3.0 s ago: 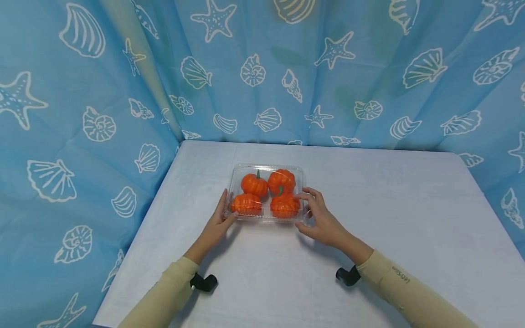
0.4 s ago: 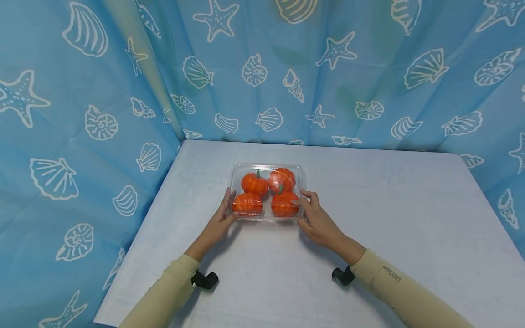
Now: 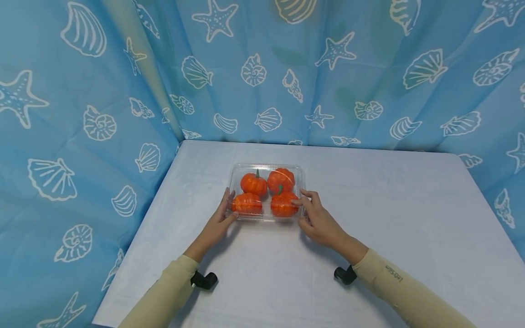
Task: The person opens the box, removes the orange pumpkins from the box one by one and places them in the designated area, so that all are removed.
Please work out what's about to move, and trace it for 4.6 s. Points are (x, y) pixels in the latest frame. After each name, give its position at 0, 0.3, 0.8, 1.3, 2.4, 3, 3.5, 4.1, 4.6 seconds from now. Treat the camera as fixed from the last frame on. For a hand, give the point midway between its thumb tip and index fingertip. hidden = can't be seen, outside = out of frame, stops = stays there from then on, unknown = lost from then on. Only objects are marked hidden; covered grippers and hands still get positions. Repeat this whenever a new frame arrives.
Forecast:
right hand: (300, 208) (298, 210) (300, 210) (302, 212) (306, 200) (309, 189) (309, 174) (310, 161) (309, 156)

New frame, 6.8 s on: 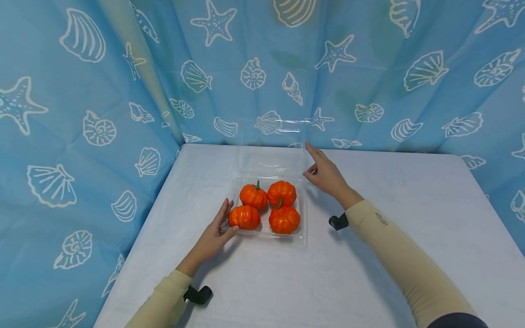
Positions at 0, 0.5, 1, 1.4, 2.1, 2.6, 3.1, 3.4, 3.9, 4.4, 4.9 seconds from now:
right hand: (307, 159) (306, 166) (305, 171) (305, 173) (307, 173) (309, 174) (299, 178) (291, 185) (284, 193) stops

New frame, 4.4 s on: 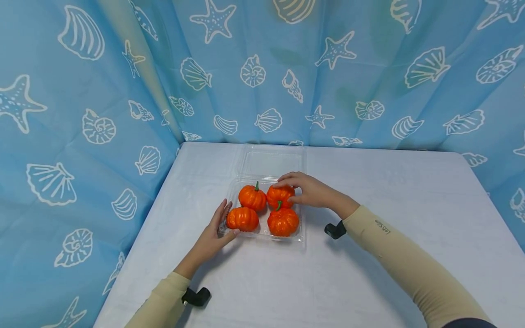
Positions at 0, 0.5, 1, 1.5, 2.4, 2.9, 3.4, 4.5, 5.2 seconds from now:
small orange pumpkin: (281, 196) (280, 194) (281, 192) (281, 190) (283, 189) (286, 188) (290, 189) (319, 183) (328, 192)
right hand: (284, 193) (285, 192) (285, 189) (287, 187) (290, 185) (293, 184) (297, 184) (327, 179) (337, 187)

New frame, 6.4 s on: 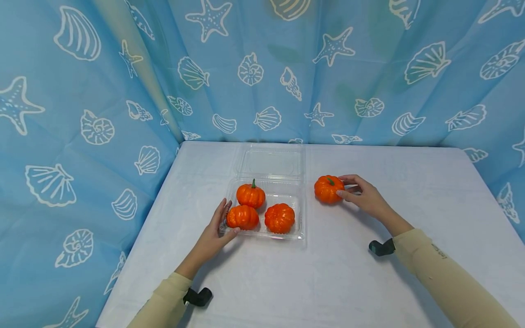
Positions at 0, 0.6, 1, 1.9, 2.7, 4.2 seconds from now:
right hand: (339, 184) (339, 180) (332, 180) (304, 192) (283, 216) (280, 213)

